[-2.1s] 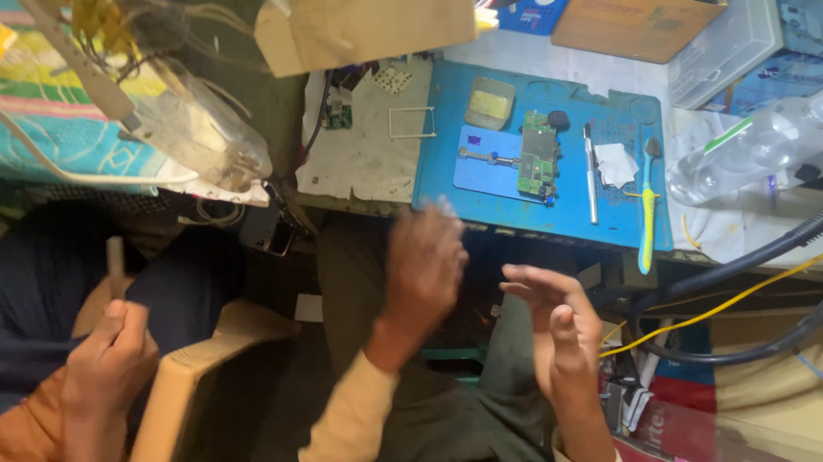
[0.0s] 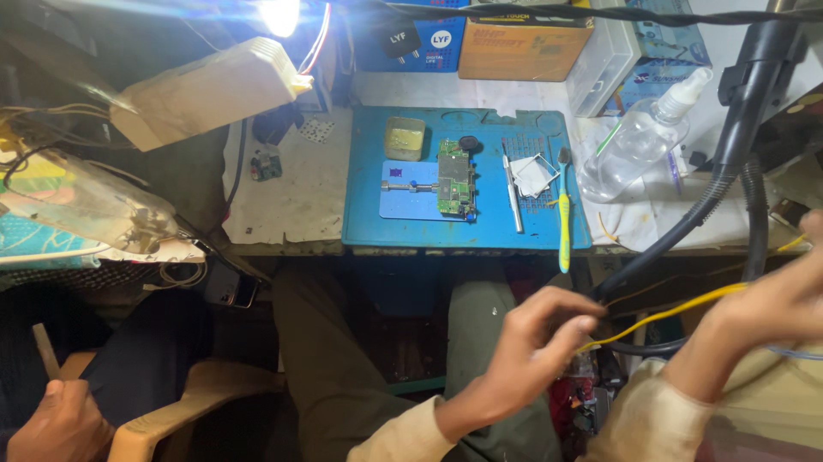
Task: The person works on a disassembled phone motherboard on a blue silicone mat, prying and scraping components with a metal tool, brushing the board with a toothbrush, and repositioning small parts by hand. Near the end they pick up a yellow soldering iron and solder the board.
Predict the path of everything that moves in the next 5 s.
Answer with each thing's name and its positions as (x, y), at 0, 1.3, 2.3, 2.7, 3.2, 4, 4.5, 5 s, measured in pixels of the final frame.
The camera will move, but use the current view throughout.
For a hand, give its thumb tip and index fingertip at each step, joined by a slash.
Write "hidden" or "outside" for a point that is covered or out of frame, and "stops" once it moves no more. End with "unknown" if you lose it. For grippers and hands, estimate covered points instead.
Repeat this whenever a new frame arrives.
yellow soldering iron: hidden (552, 207) (494, 125) (491, 125) (492, 124) (490, 125) (517, 123) (693, 221)
left hand: (589, 320)/(597, 310) (475, 264)/(486, 254) (410, 158)/(390, 129) (412, 160)/(390, 146) (413, 159)/(390, 136) (413, 159)/(391, 138) (409, 157)/(389, 135) (406, 162)/(385, 99)
right hand: outside/(821, 242) (574, 236)/(573, 207) (504, 115)/(505, 121) (499, 116)/(500, 121) (501, 114)/(501, 118) (498, 117)/(501, 123) (535, 116)/(531, 118) (730, 251)/(725, 232)

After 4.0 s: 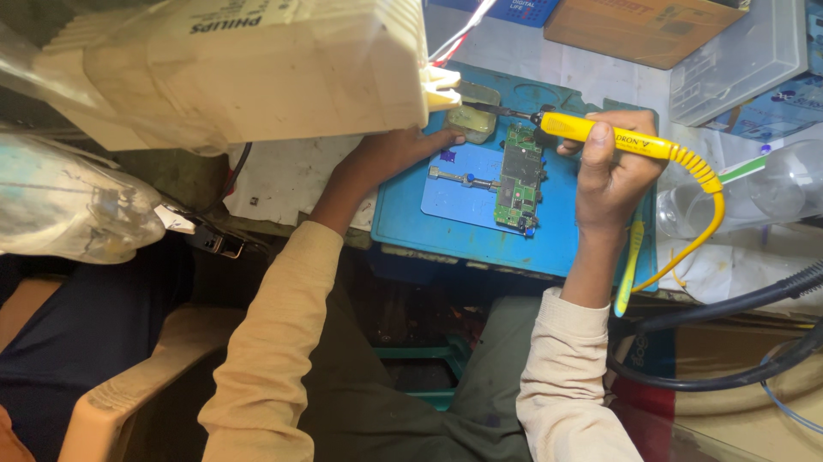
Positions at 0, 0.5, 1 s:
yellow soldering iron: (584, 130) (619, 135) (795, 304)
left hand: (465, 141)/(437, 104) (462, 140)/(437, 100) (457, 146)/(451, 58)
right hand: (602, 125)/(594, 127) (653, 136)/(636, 130) outside

